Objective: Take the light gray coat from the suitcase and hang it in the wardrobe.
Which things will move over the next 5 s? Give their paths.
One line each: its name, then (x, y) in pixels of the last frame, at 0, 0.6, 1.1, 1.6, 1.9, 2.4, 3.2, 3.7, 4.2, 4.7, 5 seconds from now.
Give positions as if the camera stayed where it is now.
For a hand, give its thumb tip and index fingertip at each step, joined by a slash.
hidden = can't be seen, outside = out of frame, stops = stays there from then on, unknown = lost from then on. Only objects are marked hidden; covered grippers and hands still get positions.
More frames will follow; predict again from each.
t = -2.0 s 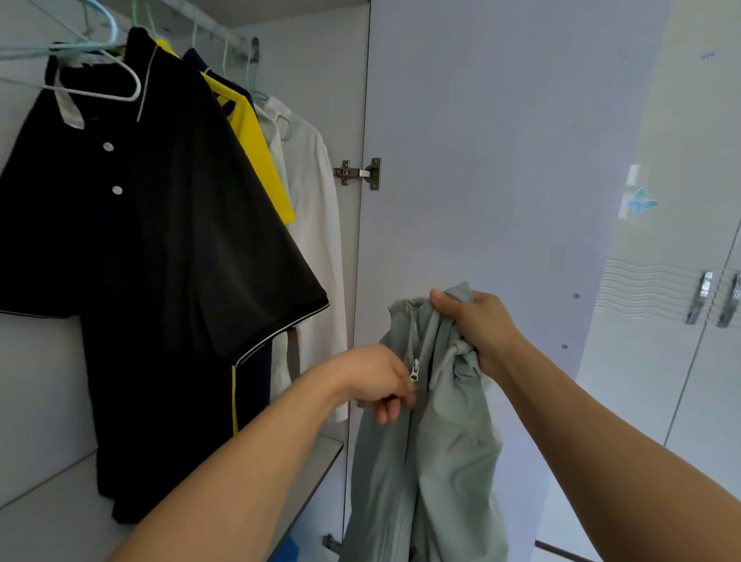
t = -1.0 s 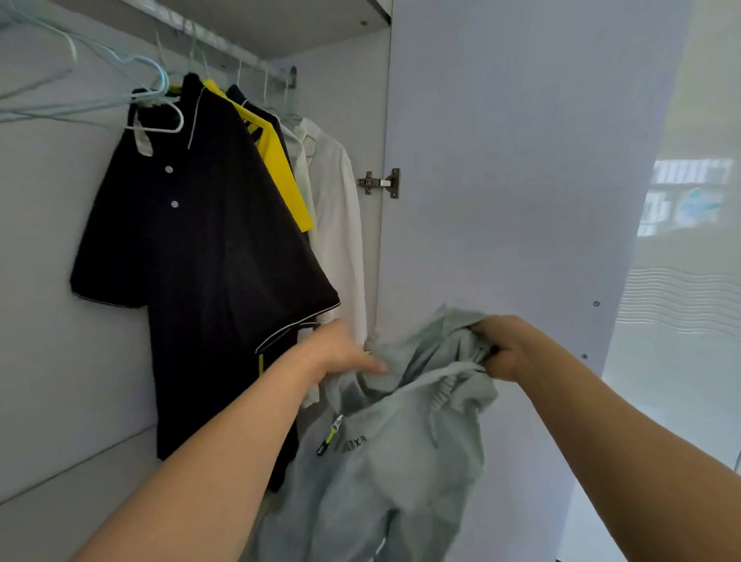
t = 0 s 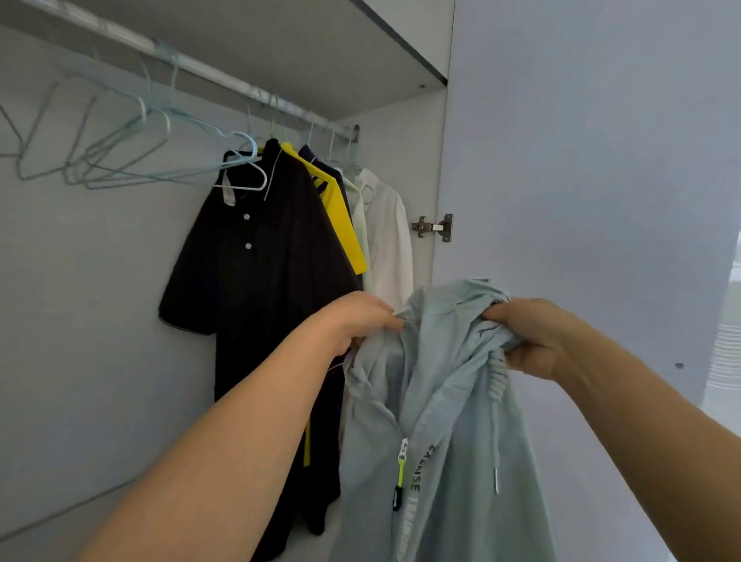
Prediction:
light gray zip-up coat: (442, 440) (366, 344) (333, 339) (366, 406) (441, 452) (499, 524) (514, 522) outside outside outside outside
pale green wire hanger: (179, 156) (157, 144) (163, 146) (203, 181) (224, 234) (417, 309) (477, 316) (458, 384) (451, 395) (417, 405) (386, 398)
left hand: (405, 323)/(401, 324) (281, 180)/(250, 168) (259, 150)/(270, 149) (307, 205)/(314, 215) (396, 352)/(418, 352) (520, 424)/(517, 450) (465, 316)/(413, 244) (464, 309)/(457, 320) (436, 314)/(451, 323) (410, 317)/(422, 326) (385, 320)/(400, 329)
right hand: (476, 317)/(467, 313) (375, 222)/(372, 230) (352, 217)/(352, 228) (403, 279)/(401, 285) (477, 326)/(468, 328) (496, 365)/(488, 360) (530, 340)/(544, 358) (573, 371)/(571, 381) (625, 398)/(621, 421) (585, 369)/(578, 389) (594, 371)/(585, 385)

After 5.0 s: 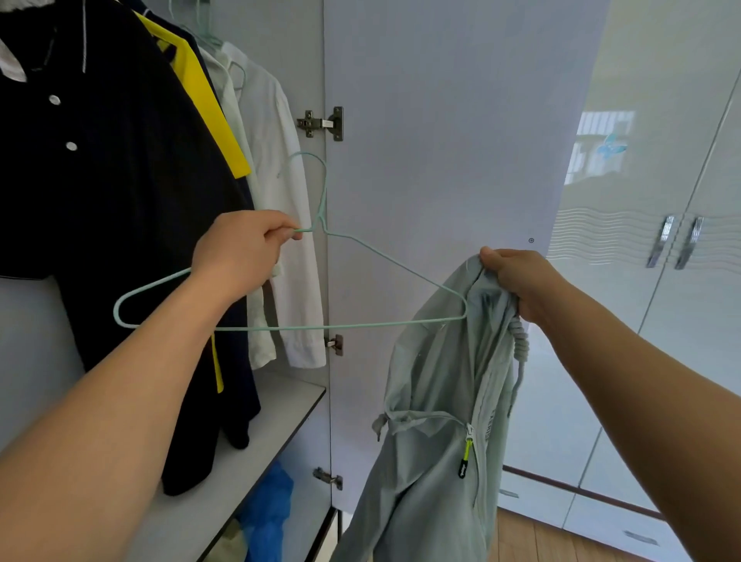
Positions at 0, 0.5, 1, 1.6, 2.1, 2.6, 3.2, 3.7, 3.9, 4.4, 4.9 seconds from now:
light gray zip-up coat: (442, 423) (455, 414) (435, 409) (423, 401) (436, 389) (408, 402) (407, 399) (404, 388) (388, 384) (345, 339) (311, 305)
pale green wire hanger: (303, 282) (350, 295) (368, 322) (400, 285) (407, 262) (439, 285) (399, 302) (413, 270) (403, 270) (338, 199) (263, 157)
left hand: (284, 220)/(302, 229) (341, 228)/(351, 240) (380, 264)/(389, 274) (354, 285)/(303, 231) (401, 367)/(391, 374) (295, 283)/(301, 286) (341, 250)/(334, 267) (405, 229)/(400, 223) (381, 230)/(383, 223) (303, 147)/(295, 122) (218, 96)/(204, 68)
right hand: (478, 247)/(471, 261) (460, 238)/(452, 253) (419, 248)/(410, 263) (420, 206)/(428, 233) (462, 192)/(455, 213) (487, 232)/(481, 239) (396, 253)/(400, 263) (409, 211)/(408, 223) (428, 204)/(432, 211) (413, 189)/(445, 218) (359, 139)/(392, 170)

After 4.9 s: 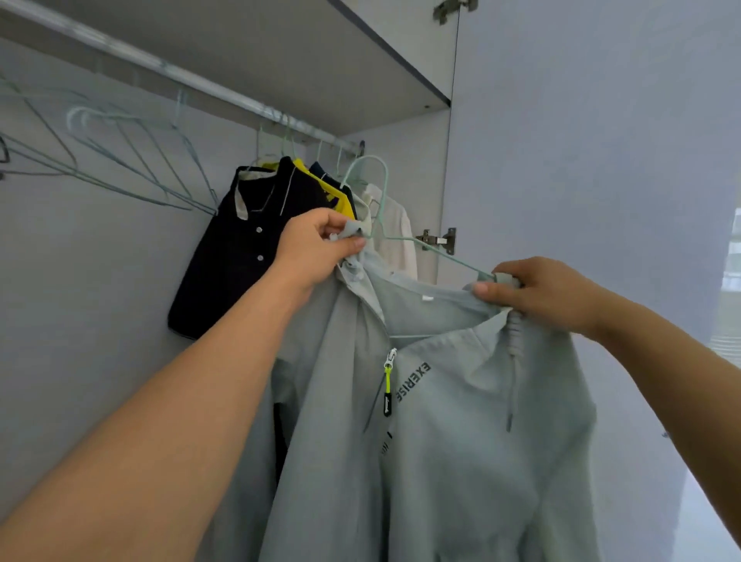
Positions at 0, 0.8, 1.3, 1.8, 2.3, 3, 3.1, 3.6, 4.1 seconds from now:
light gray zip-up coat: (411, 417) (338, 325) (278, 271) (266, 267) (262, 284) (264, 288) (266, 286) (260, 297) (268, 301)
pale green wire hanger: (388, 284) (295, 200) (268, 161) (248, 157) (261, 178) stops
left hand: (364, 243)/(358, 228) (269, 183)/(270, 172) (256, 181)/(247, 173) (240, 199)/(240, 195) (254, 246)/(244, 248) (242, 222)/(243, 222) (238, 219)/(239, 218) (234, 221)/(236, 227) (285, 308)/(284, 311)
right hand: (467, 280)/(497, 303) (359, 168)/(370, 184) (300, 132)/(308, 146) (278, 140)/(287, 155) (232, 217)/(248, 223) (254, 240)/(254, 244) (251, 239)/(252, 241) (250, 288)/(253, 285) (275, 341)/(278, 334)

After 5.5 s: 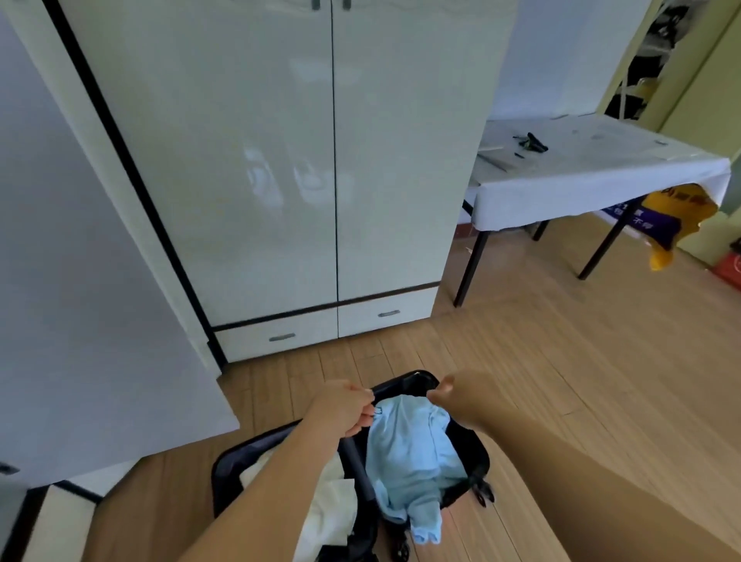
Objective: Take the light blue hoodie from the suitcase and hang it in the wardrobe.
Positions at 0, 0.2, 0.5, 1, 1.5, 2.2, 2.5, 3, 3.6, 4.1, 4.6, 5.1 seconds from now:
light blue hoodie: (411, 458) (411, 458) (411, 458) (411, 458) (413, 465) (410, 481) (410, 485) (411, 482) (402, 500) (404, 488) (406, 477) (405, 504)
left hand: (368, 393)/(371, 398) (376, 440)/(379, 440) (371, 471)/(375, 473) (383, 485)/(388, 489) (381, 475)/(384, 481) (408, 476)/(401, 451) (406, 460)/(407, 442) (365, 447)/(376, 453) (389, 515)/(387, 511) unknown
right hand: (428, 388)/(444, 400) (434, 437)/(447, 448) (409, 479)/(416, 480) (424, 491)/(415, 481) (408, 488)/(414, 485) (391, 452)/(391, 442) (397, 446)/(398, 428) (436, 451)/(424, 454) (401, 462)/(404, 474) unknown

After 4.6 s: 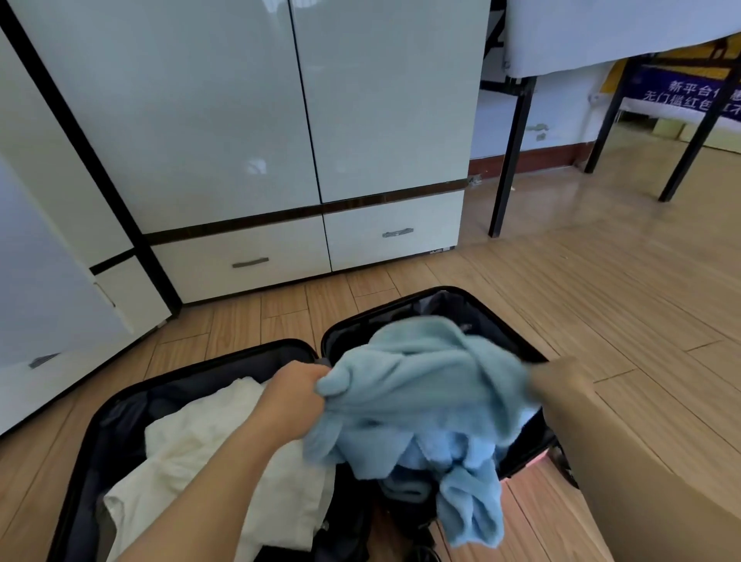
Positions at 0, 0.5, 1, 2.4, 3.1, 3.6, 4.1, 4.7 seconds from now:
light blue hoodie: (423, 408) (422, 456) (413, 378) (415, 407) (407, 364) (400, 405) (394, 399) (403, 365)
left hand: (318, 389)/(326, 401) (422, 515)/(385, 514) (363, 339)/(356, 293) (404, 367)/(396, 304) (345, 298)/(364, 290) (379, 347)/(361, 332) (322, 325)/(350, 333) (307, 365)/(297, 372)
right hand: (536, 370)/(548, 371) (419, 433)/(410, 407) (453, 248)/(433, 239) (419, 307)/(411, 322) (412, 326)/(399, 282) (407, 324)/(398, 328) (476, 298)/(474, 304) (458, 288)/(460, 274)

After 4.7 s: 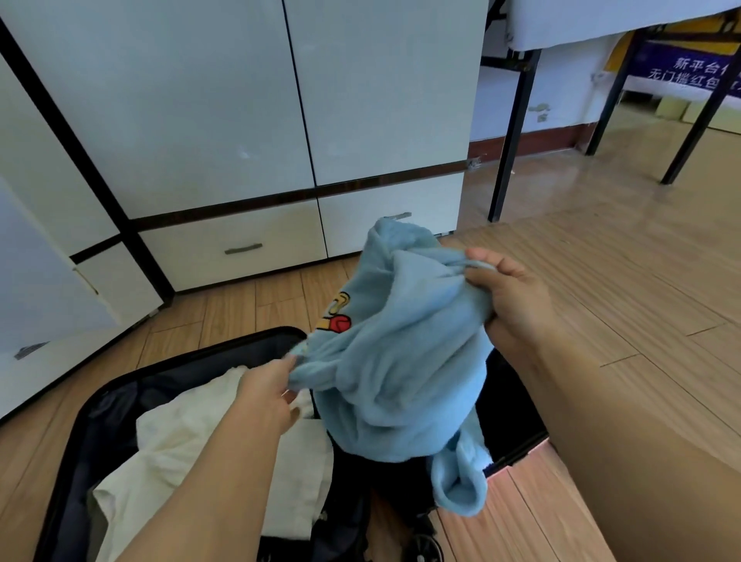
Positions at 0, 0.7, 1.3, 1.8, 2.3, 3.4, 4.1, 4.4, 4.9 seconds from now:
light blue hoodie: (403, 353) (404, 363) (390, 375) (408, 357) (399, 306) hidden hidden hidden hidden
left hand: (302, 354)/(292, 361) (289, 269)/(301, 258) (254, 313)/(261, 296) (416, 387)/(409, 315) (388, 335)/(380, 303) unknown
right hand: (462, 272)/(464, 257) (509, 332)/(492, 321) (465, 355)/(457, 340) (465, 237)/(434, 250) (411, 126)/(382, 101) unknown

